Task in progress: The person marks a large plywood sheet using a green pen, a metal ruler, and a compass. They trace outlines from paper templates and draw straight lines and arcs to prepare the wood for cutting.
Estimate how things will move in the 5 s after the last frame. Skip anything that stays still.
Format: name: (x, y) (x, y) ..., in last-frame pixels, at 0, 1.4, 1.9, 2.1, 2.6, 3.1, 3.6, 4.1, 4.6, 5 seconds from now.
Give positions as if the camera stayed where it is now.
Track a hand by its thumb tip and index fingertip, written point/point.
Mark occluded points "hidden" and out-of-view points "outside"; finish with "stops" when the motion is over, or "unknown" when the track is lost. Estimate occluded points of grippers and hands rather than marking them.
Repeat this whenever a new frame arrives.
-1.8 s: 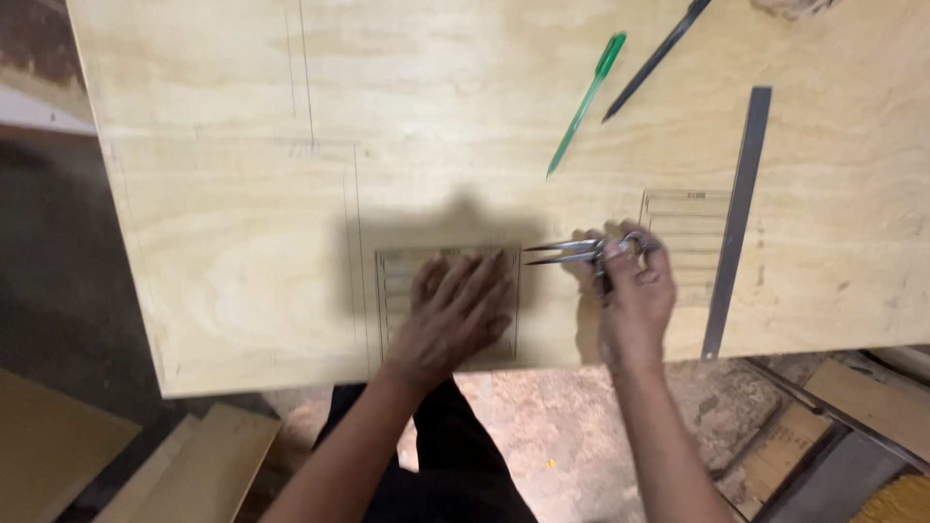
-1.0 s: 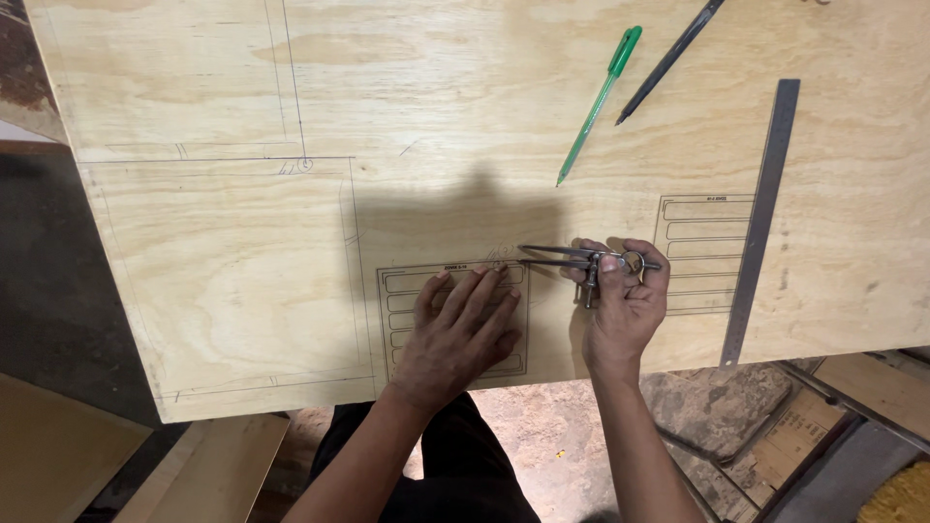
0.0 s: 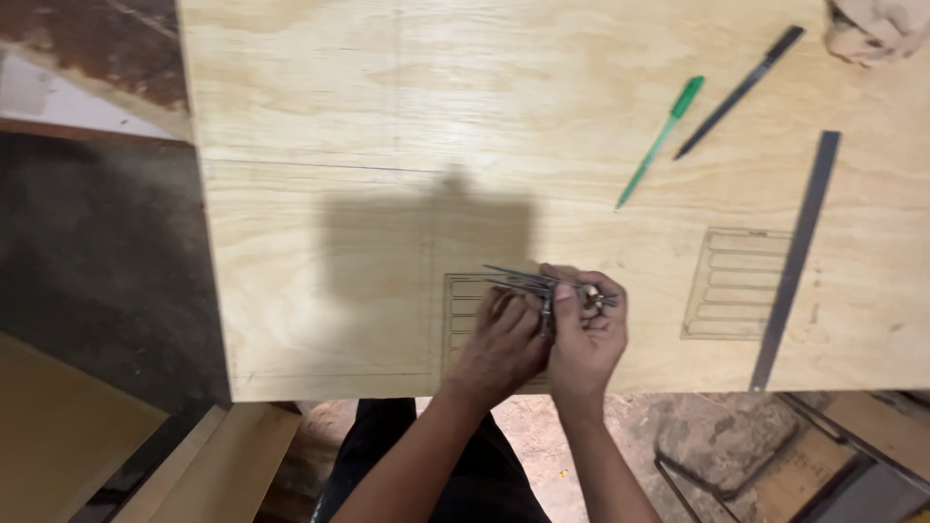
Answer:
metal compass divider: (549, 286) (545, 283) (620, 228) (541, 103) stops
green pen: (660, 139) (660, 139) (660, 139) (660, 139) (660, 139) (660, 139) (660, 139) (660, 93) (445, 115) (567, 208)
short steel ruler: (795, 261) (795, 261) (795, 261) (795, 261) (795, 261) (795, 261) (795, 261) (795, 261) (857, 184) (808, 238)
clear plastic template sheet: (497, 331) (497, 331) (497, 331) (497, 331) (671, 149) hidden outside hidden hidden hidden
left hand: (551, 341)/(554, 310) (547, 342)/(550, 326) (565, 320)/(571, 286) (562, 290)/(565, 254) (646, 245)/(631, 165) outside outside (601, 183)/(574, 160) (413, 182)/(399, 198) (491, 288)/(499, 285)
right hand: (564, 286)/(578, 272) (558, 282)/(579, 273) (650, 222)/(650, 211) (656, 243)/(646, 228) (671, 154)/(648, 151) outside outside (678, 234)/(673, 233) (805, 269)/(814, 260) (732, 338)/(730, 322)

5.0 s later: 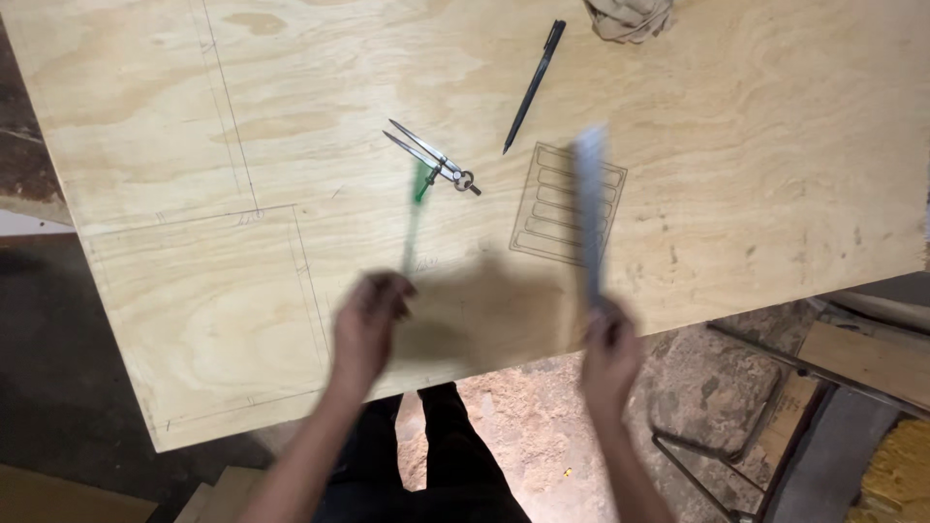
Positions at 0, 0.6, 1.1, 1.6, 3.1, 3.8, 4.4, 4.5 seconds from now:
green pen: (413, 225) (541, 391) (523, 401) (510, 401) (489, 317) (520, 411) (548, 338) (516, 321)
short steel ruler: (593, 232) (449, 304) (452, 296) (447, 284) (433, 258) (433, 262) (300, 351) (323, 358)
left hand: (398, 284)/(405, 282) (460, 353)/(443, 278) (462, 362)/(443, 264) (462, 356)/(444, 260) (469, 344)/(446, 254) (482, 340)/(452, 246) (420, 340)/(315, 321) (439, 336)/(338, 328)
right hand: (595, 313)/(597, 302) (521, 365)/(505, 358) (483, 378)/(489, 368) (477, 374)/(487, 368) (469, 306)/(471, 291) (501, 405)/(499, 386) (517, 330)/(514, 315) (492, 317)/(487, 302)

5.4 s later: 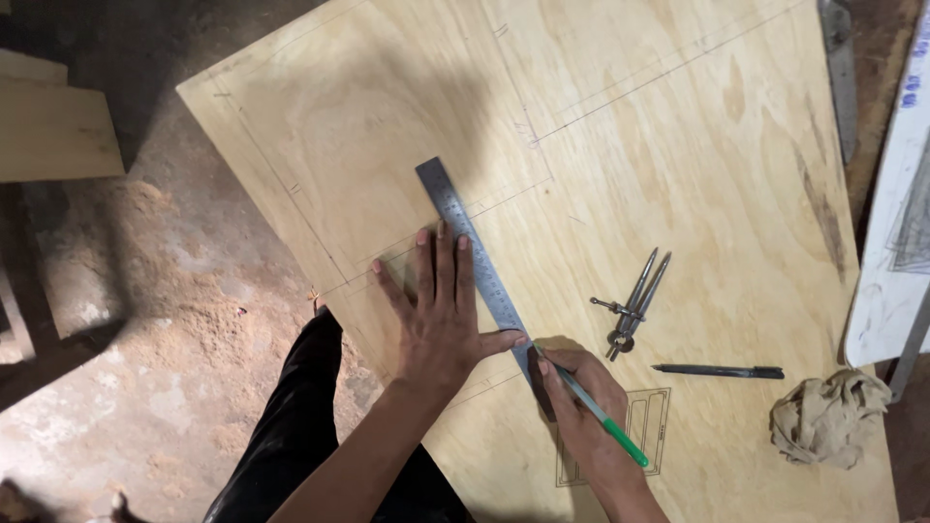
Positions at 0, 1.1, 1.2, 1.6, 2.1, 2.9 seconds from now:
green pen: (590, 404) (607, 370) (611, 366) (602, 376) (592, 382) (593, 381)
short steel ruler: (488, 286) (498, 265) (494, 262) (488, 257) stops
left hand: (529, 340)/(458, 238) (538, 319)/(466, 232) (538, 315)/(465, 234) (537, 318)/(462, 232) (536, 312)/(466, 222) (525, 325)/(462, 218)
right hand: (545, 363)/(550, 355) (574, 342)/(578, 335) (574, 339)/(579, 330) (571, 357)/(576, 337) (564, 355)/(570, 347) (558, 346)/(568, 339)

